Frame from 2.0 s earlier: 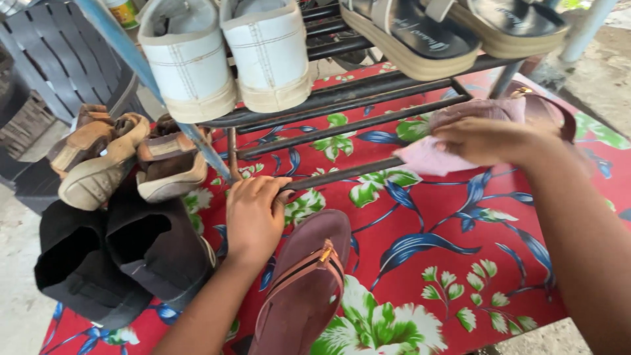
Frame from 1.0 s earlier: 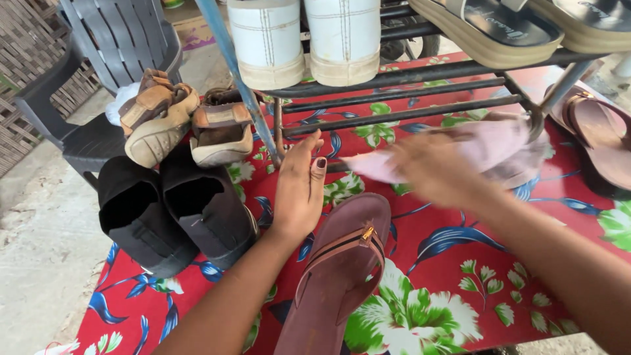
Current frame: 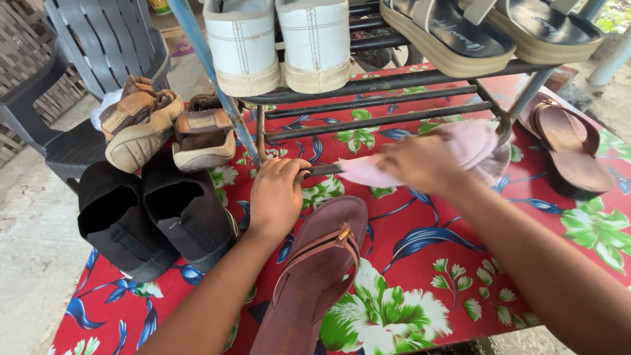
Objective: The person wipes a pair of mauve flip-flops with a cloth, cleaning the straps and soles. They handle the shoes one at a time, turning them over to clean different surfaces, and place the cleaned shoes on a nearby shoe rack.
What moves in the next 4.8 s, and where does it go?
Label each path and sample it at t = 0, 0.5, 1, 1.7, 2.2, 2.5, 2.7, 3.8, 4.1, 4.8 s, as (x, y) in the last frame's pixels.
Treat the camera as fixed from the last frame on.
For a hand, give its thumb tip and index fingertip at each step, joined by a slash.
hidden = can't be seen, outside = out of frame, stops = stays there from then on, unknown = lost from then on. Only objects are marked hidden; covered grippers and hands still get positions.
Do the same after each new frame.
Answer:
pale pink cloth: (458, 148) (451, 156) (473, 152) (425, 164) (444, 135) (456, 136) (437, 140) (460, 137) (452, 142) (329, 177)
right hand: (386, 166)/(387, 158) (361, 163)/(373, 165) (450, 140)/(460, 143) (397, 140)/(393, 142) (442, 92)/(445, 96) (361, 121)/(361, 116) (320, 132)/(323, 127) (471, 73)/(474, 56) (431, 140)/(408, 103) (297, 136)/(279, 131)

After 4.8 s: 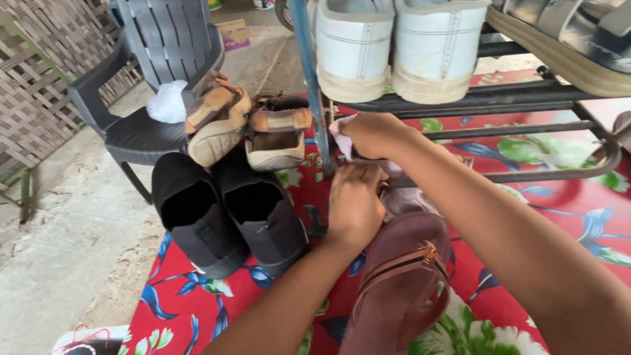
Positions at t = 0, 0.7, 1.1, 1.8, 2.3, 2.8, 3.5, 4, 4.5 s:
pale pink cloth: (396, 187) (534, 180) (534, 161) (402, 155) (443, 165) (534, 154) (369, 147) (513, 155) (499, 209)
left hand: (376, 186)/(382, 179) (378, 181)/(382, 179) (380, 183)/(384, 180) (380, 183)/(385, 178) (378, 186)/(383, 181) (375, 192)/(387, 180) (375, 195)/(387, 171) (383, 190)/(387, 180) (436, 281)/(418, 224)
right hand: (366, 142)/(346, 136) (544, 131)/(528, 114) (568, 99)/(570, 77) (355, 124)/(354, 99) (439, 100)/(431, 87) (527, 83)/(531, 70) (380, 121)/(377, 107) (576, 138)/(555, 125) (503, 192)/(527, 191)

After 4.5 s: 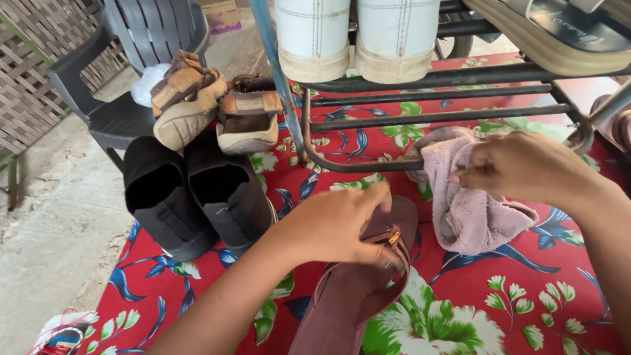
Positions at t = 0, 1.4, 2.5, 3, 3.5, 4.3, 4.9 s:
pale pink cloth: (468, 195) (461, 181) (461, 180) (468, 181) (472, 193) (463, 179) (461, 179)
mauve flip-flop with gold buckle: (357, 281) (351, 265) (356, 265) (356, 263) (362, 260) (350, 251) (353, 247)
left hand: (391, 265)/(378, 209) (397, 237)/(397, 168) (376, 220)/(390, 165) (370, 212)/(387, 161) (394, 223)/(393, 186) (362, 189)/(362, 186) (370, 194)/(366, 191)
right hand: (472, 178)/(497, 177) (411, 214)/(394, 204) (413, 188)/(391, 181) (419, 205)/(388, 182) (461, 210)/(425, 186) (425, 223)/(393, 200) (439, 170)/(452, 156)

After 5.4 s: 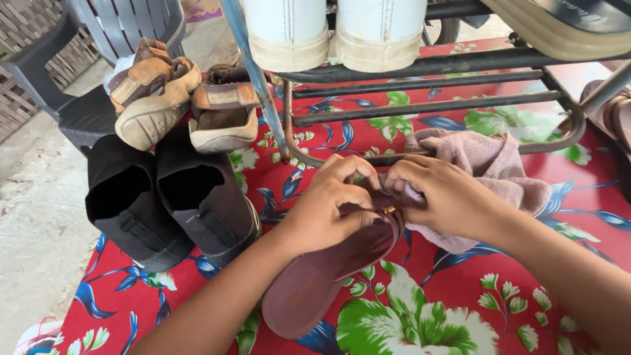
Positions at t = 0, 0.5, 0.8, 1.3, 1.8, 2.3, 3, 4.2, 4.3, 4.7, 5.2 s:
pale pink cloth: (478, 176) (461, 192) (471, 170) (476, 169) (467, 169) (468, 172) (470, 172) (473, 167) (475, 166) (469, 167) (478, 167)
mauve flip-flop with gold buckle: (330, 258) (346, 274) (356, 265) (354, 260) (350, 261) stops
left hand: (375, 222)/(367, 216) (388, 237)/(381, 217) (392, 224)/(377, 210) (389, 218)/(382, 201) (377, 213)/(387, 189) (374, 210)/(385, 184) (380, 214)/(378, 154) (380, 221)/(392, 164) (376, 220)/(391, 166) (372, 218)/(390, 167) (372, 217)/(390, 164)
right hand: (401, 214)/(394, 187) (420, 209)/(400, 199) (436, 221)/(389, 203) (423, 211)/(397, 197) (413, 200)/(390, 189) (418, 189)/(391, 183) (423, 218)/(384, 200) (414, 211)/(394, 181) (409, 209)/(392, 180) (427, 194)/(399, 191) (418, 201)/(388, 188)

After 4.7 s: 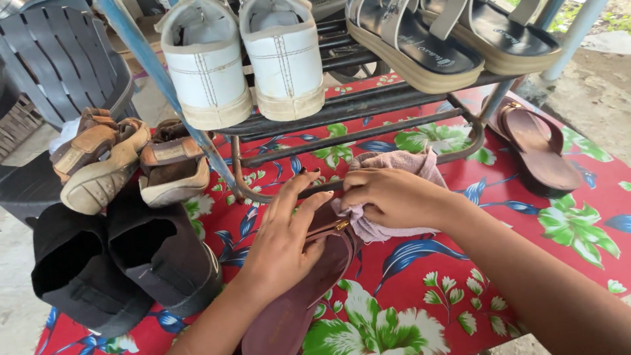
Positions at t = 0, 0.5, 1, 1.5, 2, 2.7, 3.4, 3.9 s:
pale pink cloth: (394, 182) (402, 181) (401, 205) (384, 186) (385, 192) (389, 194) (380, 206) (376, 223)
mauve flip-flop with gold buckle: (301, 286) (300, 286) (301, 282) (294, 283) (306, 276) (307, 277) (324, 286) (320, 275)
left hand: (321, 241)/(326, 192) (320, 239)/(325, 190) (316, 234)/(310, 183) (298, 226)/(312, 206) (300, 227)/(315, 210) (300, 224)/(311, 207) (328, 216)/(330, 206) (322, 220)/(323, 211)
right hand: (366, 211)/(342, 212) (360, 218)/(333, 211) (378, 214)/(358, 208) (350, 239)/(336, 229) (359, 283)/(343, 273) (371, 263)/(379, 239) (341, 284)/(326, 258) (373, 351)/(340, 354)

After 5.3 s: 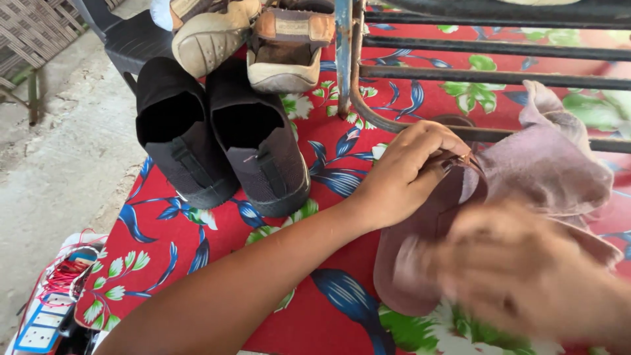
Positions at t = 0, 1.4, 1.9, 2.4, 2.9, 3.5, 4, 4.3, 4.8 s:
pale pink cloth: (542, 182) (554, 195) (561, 221) (573, 221) (554, 242) (590, 210) (583, 201) (572, 224) (571, 226)
mauve flip-flop with gold buckle: (429, 219) (456, 236) (455, 240) (454, 230) (454, 239) (454, 240) (453, 236) (459, 234) (444, 231)
left hand: (442, 168)/(461, 152) (437, 216)/(488, 149) (428, 213)/(488, 158) (421, 204)/(482, 155) (423, 207)/(491, 161) (426, 210)/(491, 167) (430, 208)/(485, 152) (431, 208)/(488, 147) (476, 232)/(472, 126)
right hand: (444, 291)/(431, 267) (510, 261)/(508, 256) (491, 226)/(493, 220) (472, 338)/(432, 300) (550, 206)/(550, 202) (474, 266)/(448, 258) (502, 228)/(473, 238) (569, 166)/(550, 175) (522, 211)/(508, 209)

